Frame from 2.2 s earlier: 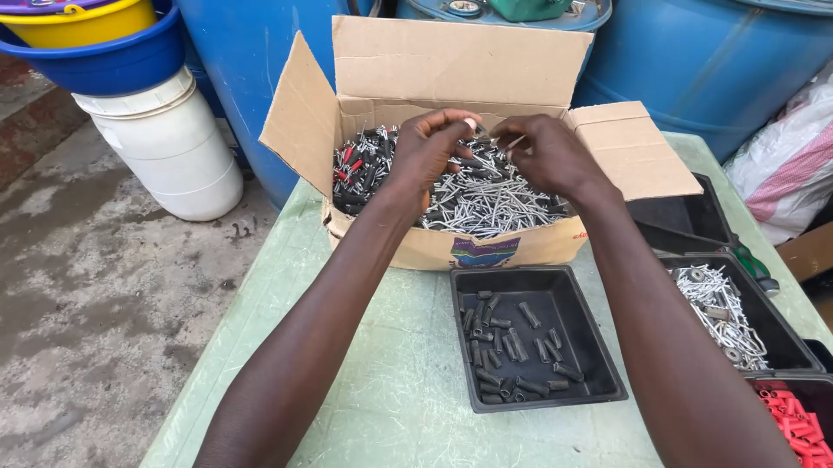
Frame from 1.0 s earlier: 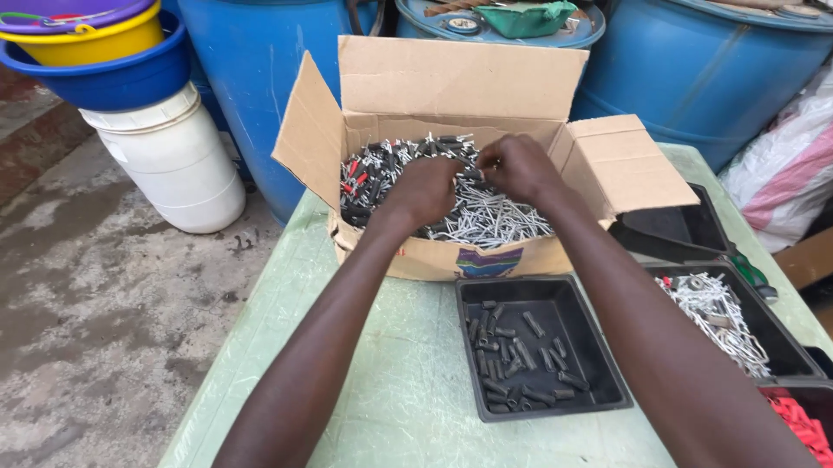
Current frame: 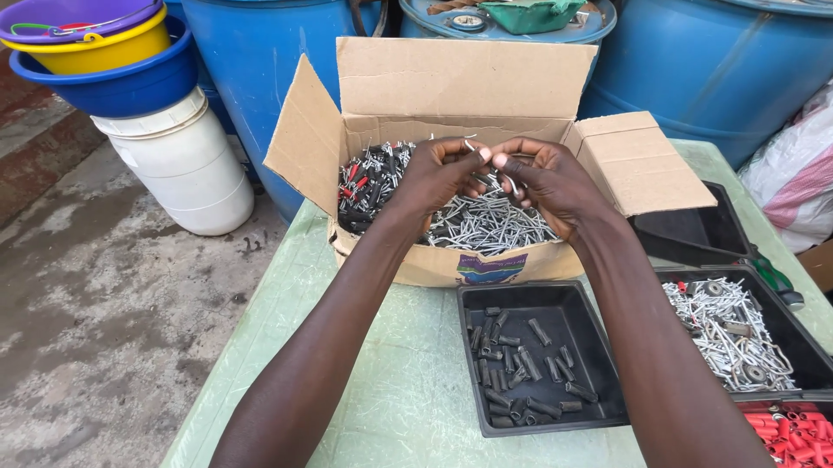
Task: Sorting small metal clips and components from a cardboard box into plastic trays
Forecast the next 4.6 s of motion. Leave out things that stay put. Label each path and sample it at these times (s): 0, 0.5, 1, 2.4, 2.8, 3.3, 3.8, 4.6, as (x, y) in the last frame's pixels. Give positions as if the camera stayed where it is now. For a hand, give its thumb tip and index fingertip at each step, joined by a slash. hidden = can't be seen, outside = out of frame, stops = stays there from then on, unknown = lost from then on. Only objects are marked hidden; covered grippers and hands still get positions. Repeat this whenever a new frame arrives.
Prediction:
black cable sleeve: (492, 166) (481, 172) (493, 169) (537, 263) (525, 315) stops
left hand: (487, 155)/(489, 150) (480, 148)/(483, 146) (482, 168)/(494, 152) (415, 177)/(435, 183) (421, 191)/(436, 197) (433, 170)/(446, 167) (463, 166)/(472, 162) (492, 171)/(505, 172)
right hand: (493, 160)/(488, 157) (513, 181)/(513, 172) (512, 188)/(507, 178) (540, 250)/(529, 269) (546, 241)/(520, 226) (529, 207)/(510, 197) (521, 188)/(514, 160) (520, 170)/(507, 166)

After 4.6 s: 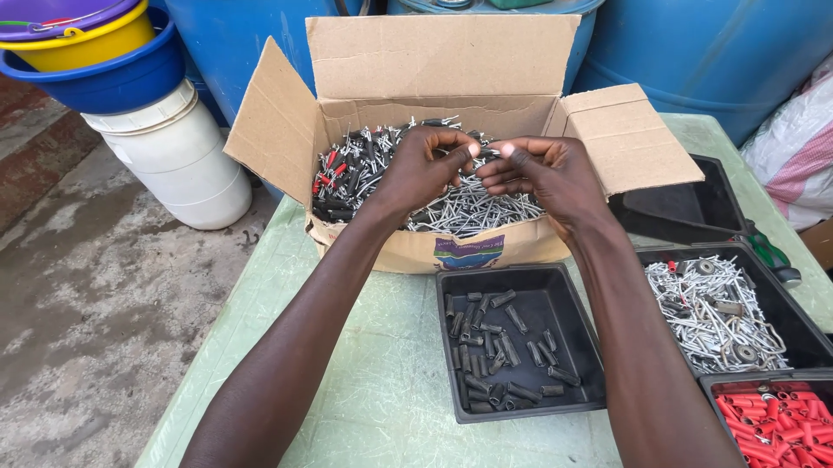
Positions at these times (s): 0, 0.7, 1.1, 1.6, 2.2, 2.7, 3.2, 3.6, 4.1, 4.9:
black cable sleeve: (487, 153) (459, 142) (464, 154) (478, 142) (498, 155) (492, 153) (490, 157) (484, 156) stops
bunch of silver wire pieces: hidden (511, 138) (526, 129) (532, 132) (539, 136) (536, 138) (530, 143) (533, 126) (544, 173) (574, 149)
left hand: (471, 152)/(484, 153) (452, 144)/(463, 145) (458, 152)/(465, 145) (472, 152)/(480, 148) (492, 161)/(501, 167) (491, 159)/(500, 175) (490, 169)/(496, 176) (481, 169)/(488, 175) (484, 158)/(497, 166) (475, 160)/(496, 161)
right hand: (499, 150)/(487, 146) (534, 135)/(523, 143) (547, 113)/(552, 129) (524, 119)/(520, 128) (509, 133)/(507, 141) (505, 138)/(505, 147) (501, 147)/(502, 150) (549, 125)/(544, 127) (525, 131)/(515, 126) (579, 124)/(564, 132)

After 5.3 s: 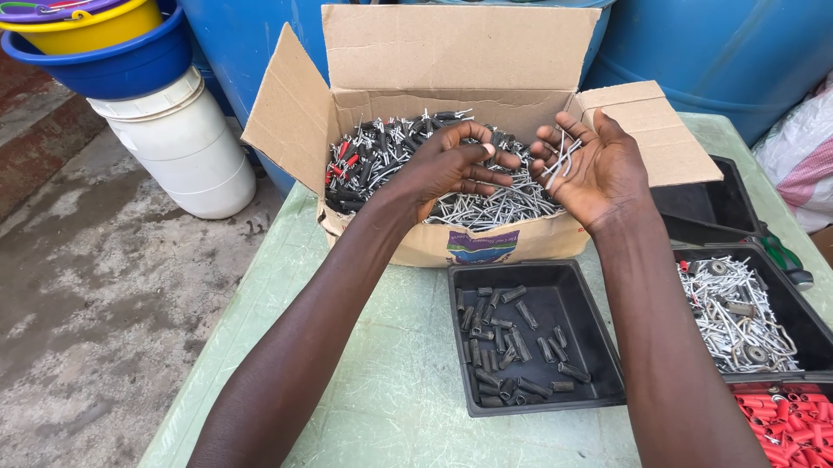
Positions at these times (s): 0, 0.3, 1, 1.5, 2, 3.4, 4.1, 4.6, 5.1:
black cable sleeve: (495, 143) (488, 137) (521, 155) hidden hidden hidden hidden hidden hidden
black cable sleeve: hidden hidden hidden hidden (540, 147) (507, 150) (519, 142) (526, 142) (529, 132)
bunch of silver wire pieces: hidden hidden hidden hidden hidden (549, 135) (543, 156) (565, 142) (572, 136)
left hand: (492, 155)/(495, 147) (487, 147)/(487, 140) (511, 143)/(512, 130) (504, 163)/(505, 158) (527, 153)/(541, 139) (498, 159)/(516, 151) (529, 148)/(529, 141) (525, 144)/(528, 134) (520, 136)/(529, 127)
right hand: (597, 112)/(560, 119) (618, 99)/(572, 110) (536, 160)/(533, 150) (567, 178)/(560, 198) (562, 165)/(554, 149) (567, 160)/(555, 154) (546, 170)/(547, 189) (560, 154)/(552, 162) (559, 159)/(551, 136)

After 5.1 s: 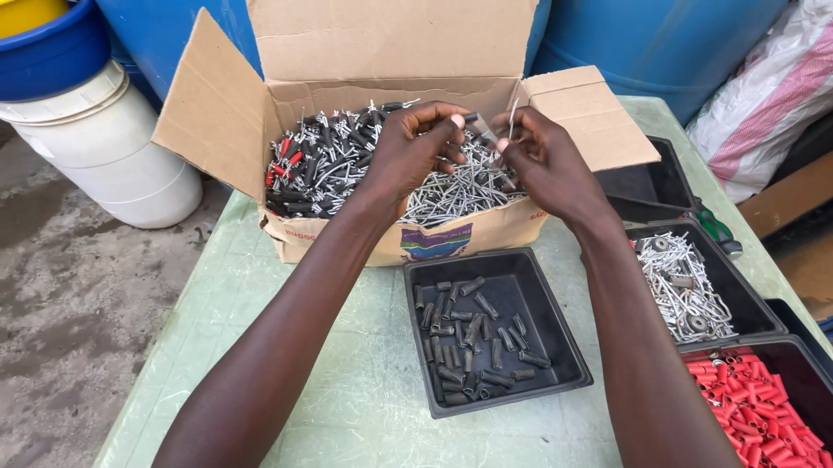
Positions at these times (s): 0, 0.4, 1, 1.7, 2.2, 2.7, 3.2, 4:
open cardboard box: (401, 169) (401, 169) (401, 169) (401, 167) (412, 164) (423, 167) stops
black cable sleeve: (469, 120) (488, 118) hidden hidden hidden hidden hidden hidden
left hand: (460, 124)/(469, 114) (474, 127)/(476, 110) (421, 118)/(424, 108) (385, 105)/(386, 85) (398, 99)/(399, 86) (360, 79)/(360, 71) (378, 86)/(375, 76) (397, 118)/(406, 92)
right hand: (500, 146)/(491, 123) (491, 130)/(483, 108) (536, 251)/(516, 230) (513, 238)/(524, 211) (517, 231)/(546, 205) (513, 188)/(517, 180) (435, 145)/(422, 131) (463, 93)/(459, 87)

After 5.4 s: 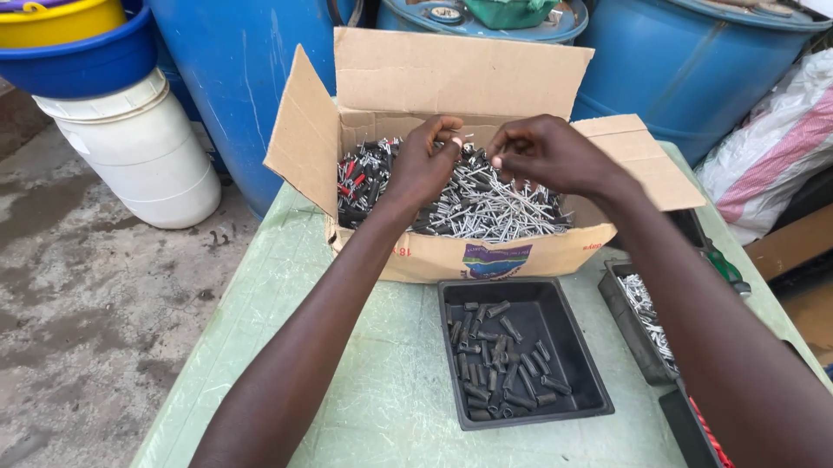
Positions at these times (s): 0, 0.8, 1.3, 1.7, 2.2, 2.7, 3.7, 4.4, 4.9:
black cable sleeve: hidden (483, 140) (481, 145) (491, 134) (485, 132) (480, 134) (492, 151) (487, 151) (467, 120)
left hand: (454, 141)/(459, 124) (470, 152)/(478, 149) (478, 154)/(478, 155) (488, 146)/(491, 138) (485, 146)/(485, 135) (483, 141)/(484, 125) (489, 145)/(481, 132) (483, 145)/(473, 135) (470, 127)/(468, 104)
right hand: (499, 165)/(491, 160) (486, 129)/(477, 122) (490, 138)/(480, 131) (490, 139)/(480, 125) (487, 134)/(487, 120) (500, 143)/(500, 127) (495, 158)/(495, 161) (484, 161)/(484, 163) (492, 154)/(486, 155)

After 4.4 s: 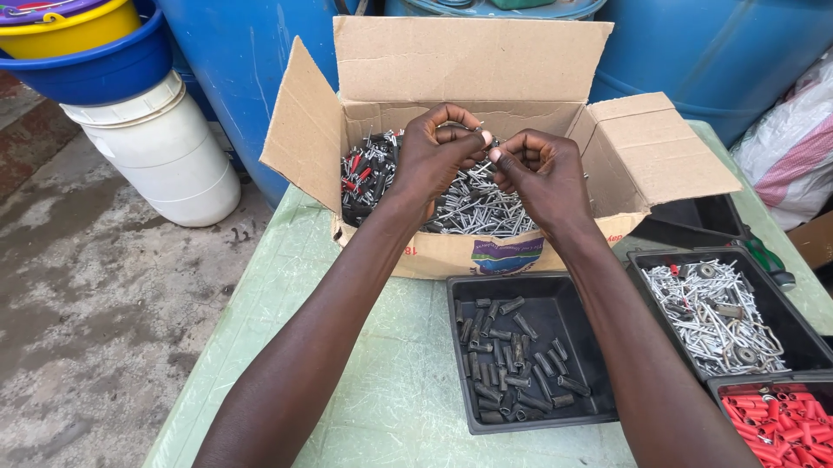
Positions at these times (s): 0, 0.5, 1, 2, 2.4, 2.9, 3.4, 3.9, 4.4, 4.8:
black cable sleeve: (493, 143) (471, 110) (490, 132) (496, 143) (491, 155) (542, 153) hidden hidden hidden hidden
black sleeve with protruding wires: hidden hidden hidden hidden hidden hidden (491, 162) (491, 133) (513, 151) (511, 159)
left hand: (489, 136)/(479, 126) (475, 118)/(472, 93) (491, 140)/(496, 117) (496, 150)/(503, 127) (481, 134)/(481, 126) (482, 185)/(479, 184) (485, 164)/(493, 164) (491, 140)/(492, 130) (502, 163)/(513, 152) (502, 166)/(514, 158)
right hand: (490, 153)/(490, 156) (499, 146)/(493, 147) (496, 154)/(492, 125) (498, 163)/(491, 137) (496, 156)/(505, 119) (552, 145)/(543, 140) (565, 222)/(544, 227) (507, 157)/(498, 157) (522, 137)/(518, 139) (521, 141)/(521, 146)

